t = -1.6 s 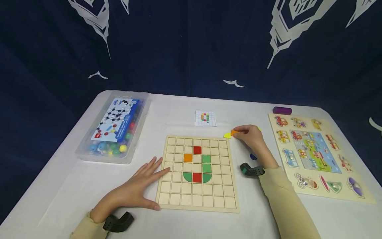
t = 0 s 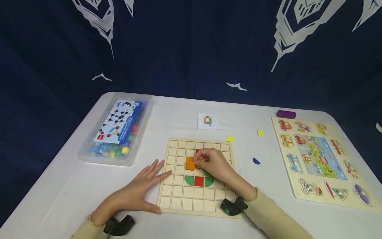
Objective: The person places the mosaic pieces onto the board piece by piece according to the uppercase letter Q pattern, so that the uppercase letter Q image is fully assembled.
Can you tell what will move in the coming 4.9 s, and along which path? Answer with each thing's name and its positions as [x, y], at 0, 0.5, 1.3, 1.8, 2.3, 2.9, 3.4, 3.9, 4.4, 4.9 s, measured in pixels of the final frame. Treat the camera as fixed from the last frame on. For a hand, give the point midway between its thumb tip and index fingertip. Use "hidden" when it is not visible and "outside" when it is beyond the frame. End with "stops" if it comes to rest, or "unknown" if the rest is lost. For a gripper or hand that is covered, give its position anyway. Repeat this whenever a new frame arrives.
yellow quarter-circle mosaic tile: [230, 139] [230, 139] [230, 139] [229, 138] [229, 137] [225, 132] [196, 143] [191, 149] stops
right hand: [198, 163] [197, 167] [234, 129] [236, 137] [236, 138] [232, 130] [203, 139] [196, 147] [197, 149] [238, 120]

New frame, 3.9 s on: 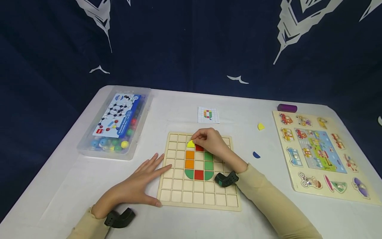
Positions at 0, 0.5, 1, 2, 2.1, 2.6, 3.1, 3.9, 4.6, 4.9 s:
yellow quarter-circle mosaic tile: [261, 126] [261, 126] [261, 126] [260, 125] [259, 125] [255, 124] [232, 128] [212, 142] [211, 145] [209, 146]
right hand: [196, 141] [197, 143] [239, 115] [264, 126] [263, 126] [260, 124] [239, 126] [216, 137] [215, 141] [212, 143]

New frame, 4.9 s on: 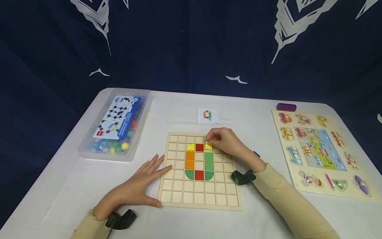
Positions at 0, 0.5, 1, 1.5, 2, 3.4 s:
blue semicircle mosaic tile: [257, 154] [257, 154] [257, 154] [256, 154] [256, 155] [209, 184]
right hand: [212, 143] [212, 144] [256, 146] [260, 154] [259, 155] [213, 187]

